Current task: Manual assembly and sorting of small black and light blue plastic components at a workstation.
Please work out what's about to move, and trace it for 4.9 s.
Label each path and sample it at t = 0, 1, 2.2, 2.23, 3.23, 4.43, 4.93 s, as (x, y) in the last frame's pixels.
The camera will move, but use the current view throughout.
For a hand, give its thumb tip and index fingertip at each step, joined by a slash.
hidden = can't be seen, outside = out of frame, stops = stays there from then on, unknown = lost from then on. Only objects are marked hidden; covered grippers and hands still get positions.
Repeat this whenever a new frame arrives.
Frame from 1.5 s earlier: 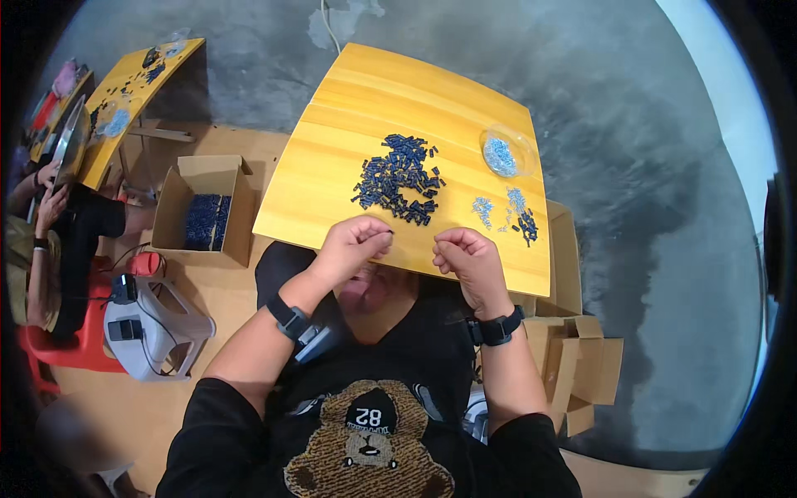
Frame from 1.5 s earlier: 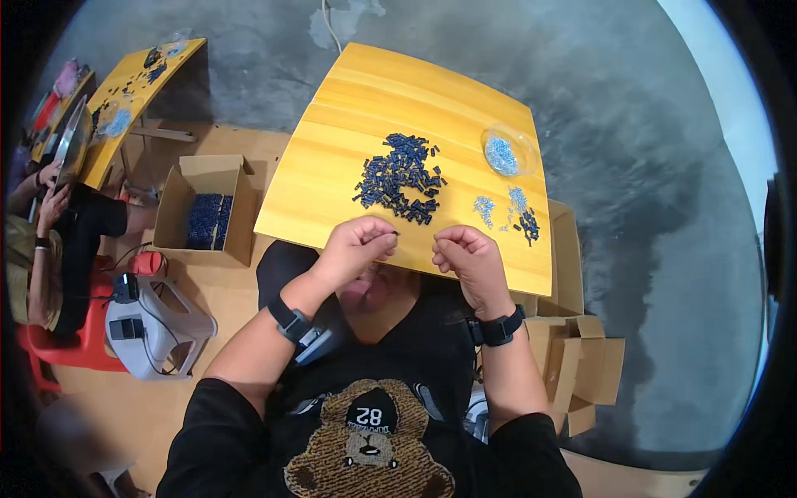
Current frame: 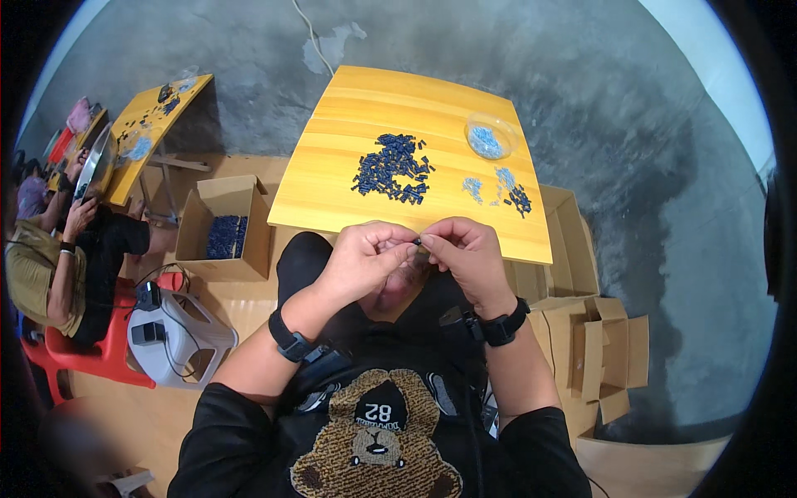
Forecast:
small black plastic component with light blue insert: (416, 242) (412, 237) hidden hidden hidden (339, 180) (338, 174)
left hand: (409, 247)/(413, 240) (407, 244)/(406, 238) (412, 239)/(422, 241) (414, 239)/(423, 241) (375, 218)/(380, 221) (337, 183)/(339, 182) (336, 178)/(339, 177)
right hand: (425, 238)/(424, 235) (424, 239)/(426, 236) (422, 250)/(424, 239) (422, 251)/(425, 239) (439, 253)/(442, 242) (439, 232)/(453, 237) (440, 228)/(455, 234)

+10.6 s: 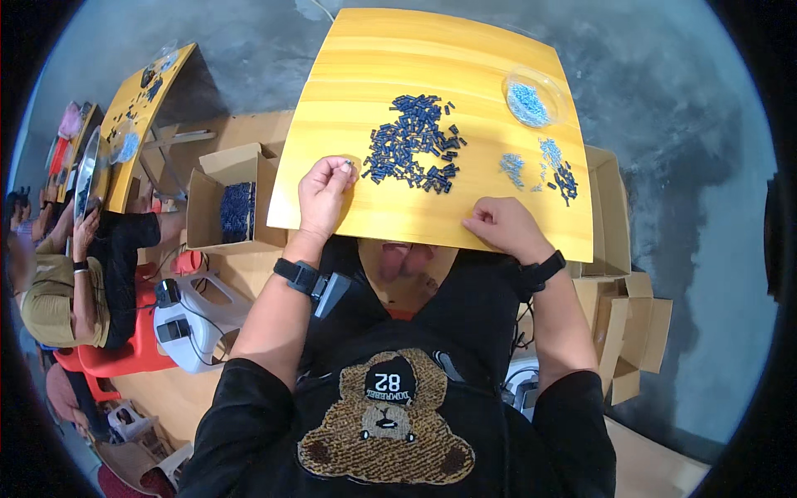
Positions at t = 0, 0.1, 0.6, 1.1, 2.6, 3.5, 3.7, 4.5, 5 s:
right hand: (469, 221)/(484, 222) (461, 214)/(473, 215) (437, 168)/(437, 168) (431, 170)/(432, 170) (448, 187)/(452, 188) (467, 195)/(468, 193) (475, 188)/(476, 186) (463, 187)/(462, 179) (452, 188)/(449, 188)

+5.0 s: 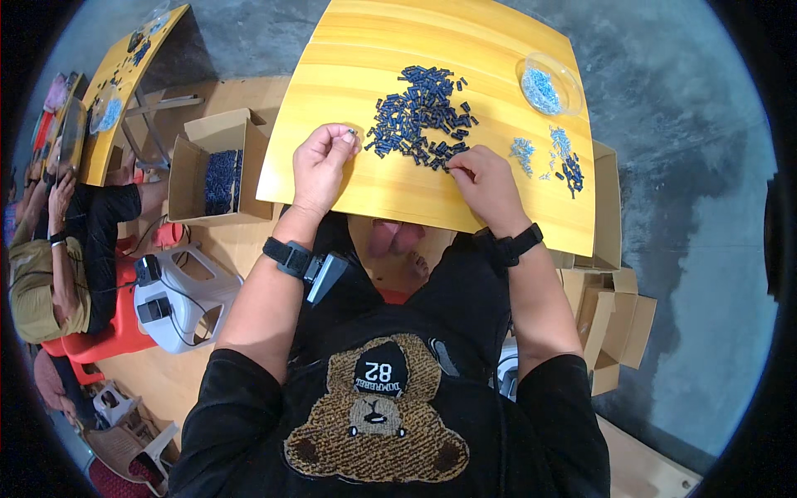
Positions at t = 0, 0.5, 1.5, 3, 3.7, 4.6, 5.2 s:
small black plastic component with light blue insert: (352, 132) (351, 132) (352, 133) (435, 274) (422, 285) (418, 282) (428, 265)
small black plastic component: (446, 168) (457, 176) (459, 176) (446, 279) (427, 280) (423, 279) (430, 262)
left hand: (347, 136)/(352, 136) (347, 135)/(352, 135) (349, 134)/(352, 133) (429, 285)/(434, 271) (414, 290)/(419, 274) (418, 286)/(420, 276) (426, 271)/(428, 261)
right hand: (459, 169)/(455, 168) (472, 180)/(474, 179) (465, 177)/(465, 175) (460, 280)/(457, 271) (444, 294)/(445, 282) (438, 287)/(437, 277) (439, 263)/(434, 255)

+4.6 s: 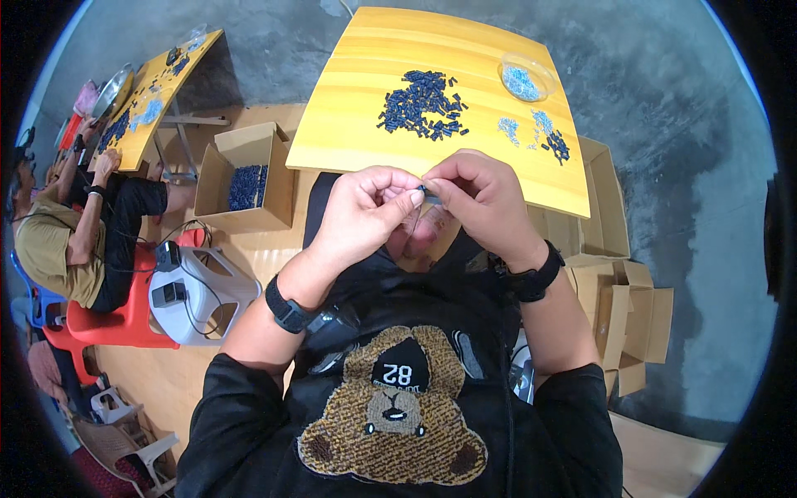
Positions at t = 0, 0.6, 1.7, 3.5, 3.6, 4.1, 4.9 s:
small black plastic component with light blue insert: (420, 190) (427, 175) (421, 177) hidden hidden hidden (425, 189)
small black plastic component: (423, 187) (428, 171) (422, 169) hidden hidden hidden (428, 180)
left hand: (420, 197)/(422, 192) (426, 181)/(427, 176) (412, 176)/(425, 176) (424, 188)/(431, 189) (424, 188)/(431, 190) (418, 186)/(430, 188) (414, 179)/(431, 177)
right hand: (435, 186)/(435, 183) (435, 166)/(431, 167) (420, 196)/(417, 157) (437, 182)/(433, 169) (437, 184)/(433, 172) (434, 186)/(427, 175) (424, 198)/(431, 162)

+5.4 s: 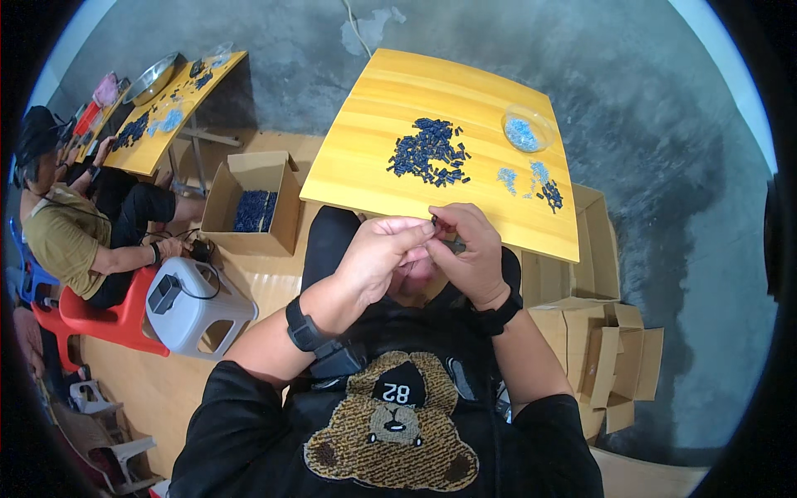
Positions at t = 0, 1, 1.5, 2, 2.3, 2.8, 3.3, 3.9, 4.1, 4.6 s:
left hand: (426, 225)/(437, 228) (436, 225)/(446, 230) (434, 233)/(443, 232) (436, 239)/(444, 242) (436, 247)/(441, 252) (431, 241)/(434, 246) (432, 236)/(439, 242) stops
right hand: (433, 239)/(437, 210) (441, 241)/(449, 216) (438, 245)/(444, 222) (437, 254)/(446, 236) (436, 260)/(443, 247) (435, 252)/(445, 246) (438, 246)/(450, 246) (441, 243)/(446, 224) stops

